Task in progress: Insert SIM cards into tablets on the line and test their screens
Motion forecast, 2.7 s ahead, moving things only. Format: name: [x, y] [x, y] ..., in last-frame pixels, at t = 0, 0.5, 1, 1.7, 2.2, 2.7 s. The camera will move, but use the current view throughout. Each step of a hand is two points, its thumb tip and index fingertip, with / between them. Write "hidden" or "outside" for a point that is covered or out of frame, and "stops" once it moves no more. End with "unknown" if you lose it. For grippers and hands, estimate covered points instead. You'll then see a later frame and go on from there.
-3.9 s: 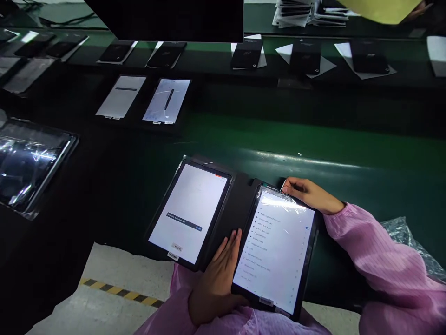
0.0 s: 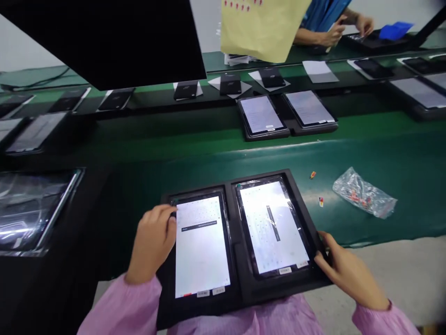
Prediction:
tablet with lit screen: [201, 245] [199, 245] [118, 282] [108, 282] [106, 286] [111, 283]
small SIM card: [321, 201] [322, 200] [231, 208] [180, 214] [177, 224] [181, 221]
left hand: [172, 220]/[174, 213] [184, 201]/[190, 202] [150, 226]/[174, 230] [153, 217]/[144, 215] [143, 223]/[127, 224] [137, 223]/[122, 225]
right hand: [317, 246]/[314, 233] [318, 197]/[323, 202] [225, 218]/[224, 215] [155, 215]/[166, 215] [145, 228]/[150, 232] [144, 230]/[155, 241]

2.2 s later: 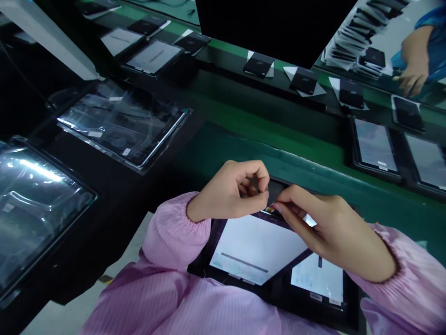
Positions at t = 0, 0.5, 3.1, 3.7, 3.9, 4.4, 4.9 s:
tablet with lit screen: [254, 248] [253, 246] [269, 183] stops
tablet with lit screen: [318, 265] [318, 265] [380, 275] [368, 272] [366, 271] [326, 221] [322, 210]
small SIM card: [270, 209] [266, 206] [262, 144] stops
small SIM card: hidden hidden hidden [351, 214] [346, 213] [326, 167] [326, 167]
left hand: [267, 199]/[257, 193] [257, 195]/[251, 191] [421, 230]/[404, 227] [392, 217]/[383, 216] [390, 215]/[382, 215] [340, 163]/[336, 169] [288, 182]/[293, 173]
right hand: [280, 207]/[277, 212] [272, 207]/[281, 224] unknown

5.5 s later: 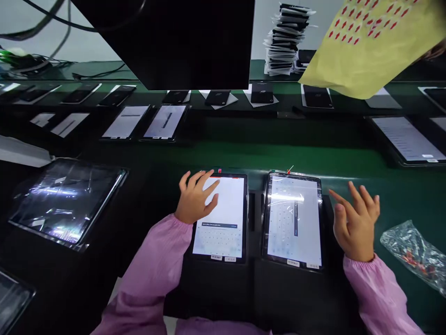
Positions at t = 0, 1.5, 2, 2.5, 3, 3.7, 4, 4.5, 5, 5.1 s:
small SIM card: [220, 170] [220, 170] [220, 170] [220, 170] [221, 170] [223, 171] [249, 146] [354, 206] stops
left hand: [216, 193]/[218, 184] [205, 192]/[216, 181] [207, 192]/[216, 183] [211, 191]/[217, 185] [205, 269]/[183, 229] [201, 259]/[184, 228] [223, 260]/[195, 225] [271, 261]/[267, 222] stops
right hand: [336, 207]/[328, 193] [292, 190]/[286, 179] [288, 193]/[282, 183] [283, 188]/[280, 183] [214, 172]/[221, 174] [217, 174]/[222, 173] [254, 148]/[257, 148] [325, 178]/[324, 175] [289, 172]/[291, 173] [288, 171]/[291, 173]

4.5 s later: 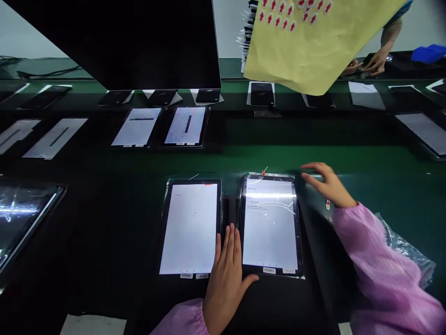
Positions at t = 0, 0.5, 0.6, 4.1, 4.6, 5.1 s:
tablet with lit screen: [270, 225] [269, 224] [269, 223] [280, 123] stops
tablet with lit screen: [137, 127] [137, 127] [137, 127] [137, 127] [181, 248] [30, 222]
small SIM card: [328, 203] [328, 203] [328, 203] [328, 203] [325, 205] [265, 206]
small SIM card: [263, 174] [263, 173] [263, 172] [335, 230] stops
left hand: [248, 271]/[239, 231] [250, 270]/[238, 229] [250, 270]/[237, 229] [156, 246]/[169, 239] [168, 180]/[181, 185] [149, 211]/[164, 220]
right hand: [298, 177]/[299, 175] [262, 174]/[266, 174] [262, 174]/[266, 174] [348, 222]/[342, 215] [326, 203]/[333, 207] unknown

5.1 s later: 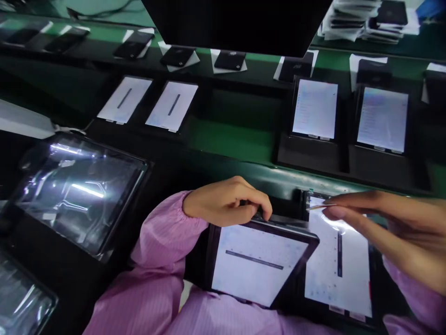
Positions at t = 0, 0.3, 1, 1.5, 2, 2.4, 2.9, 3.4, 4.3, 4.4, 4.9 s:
tablet with lit screen: [258, 261] [258, 260] [249, 252] [254, 254] [256, 253] [254, 250] [232, 224] [223, 220] stops
tablet with lit screen: [339, 256] [339, 256] [339, 256] [339, 256] [339, 256] [339, 256] [339, 256] [386, 262] [419, 297] [410, 299] [383, 304]
small SIM card: [345, 221] [299, 215] [263, 200] [254, 202] [255, 202] [249, 199] [242, 167] stops
small SIM card: [415, 260] [415, 260] [415, 260] [415, 260] [415, 260] [415, 260] [415, 260] outside outside outside outside
left hand: [251, 210]/[264, 223] [246, 212]/[272, 221] [250, 198]/[244, 194] [237, 193]/[227, 192] [235, 193]/[226, 193] [232, 190]/[225, 189] [256, 168]/[255, 169] [399, 179]/[378, 188] outside outside outside

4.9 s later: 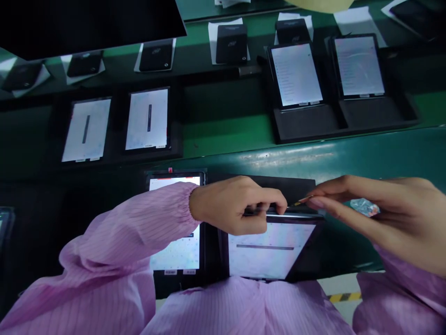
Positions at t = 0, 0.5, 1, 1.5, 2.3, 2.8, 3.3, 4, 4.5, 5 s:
tablet with lit screen: [268, 247] [253, 244] [243, 243] [237, 238] [237, 233] stops
small SIM card: [300, 201] [266, 208] [226, 207] [218, 203] [227, 180] stops
left hand: [258, 217]/[279, 221] [256, 208]/[242, 207] [220, 197]/[210, 200] [212, 193]/[203, 197] [141, 186]/[157, 173] [165, 225]/[164, 210] [128, 201]/[137, 186] [134, 201]/[146, 187] [133, 201]/[146, 187] [130, 202]/[142, 186]
right hand: [318, 205]/[313, 204] [272, 204]/[274, 203] [224, 208]/[233, 209] [215, 205]/[226, 211] [244, 214]/[236, 199] [243, 229]/[224, 218] [228, 211]/[211, 201] [226, 203]/[214, 188] [229, 223]/[216, 206] [218, 213]/[210, 194]

